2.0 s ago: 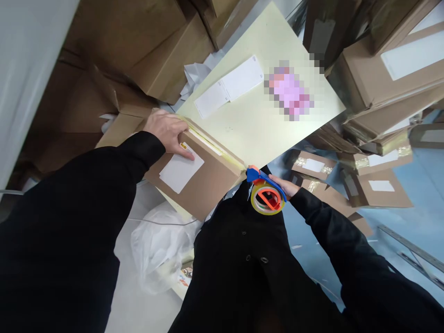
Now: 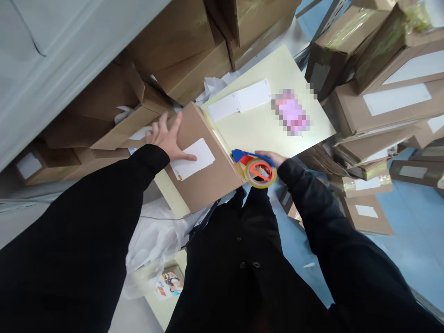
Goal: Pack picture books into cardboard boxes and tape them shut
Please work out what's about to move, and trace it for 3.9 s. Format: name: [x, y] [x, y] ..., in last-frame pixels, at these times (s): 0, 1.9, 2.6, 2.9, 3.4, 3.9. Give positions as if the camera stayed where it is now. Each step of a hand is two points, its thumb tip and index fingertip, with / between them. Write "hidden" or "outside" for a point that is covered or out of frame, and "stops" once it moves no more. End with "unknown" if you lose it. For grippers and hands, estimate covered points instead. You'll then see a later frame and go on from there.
brown cardboard box with white label: [201, 161] [187, 160] [190, 177] [193, 175] [192, 173] [199, 169]
blue and orange tape dispenser: [257, 168] hidden outside outside outside outside
left hand: [199, 159]/[187, 113] [231, 158]/[229, 130] [173, 172]/[141, 163] [164, 186]/[146, 182] [165, 191]/[158, 179] [194, 211]/[186, 194]

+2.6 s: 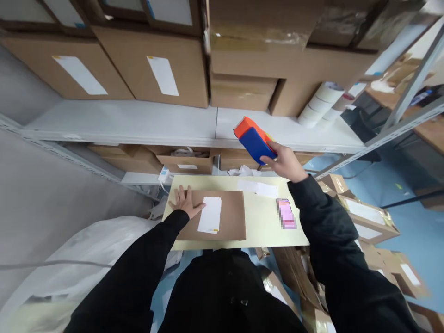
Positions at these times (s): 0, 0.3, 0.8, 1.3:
blue and orange tape dispenser: [255, 142] [253, 121] [256, 121] [260, 122]
left hand: [205, 204]/[189, 187] [188, 211]/[174, 200] [188, 214]/[185, 203] [188, 248]/[188, 229]
right hand: [263, 159]/[261, 145] [249, 131]/[254, 120] [251, 134]/[258, 117] [237, 245]/[239, 229]

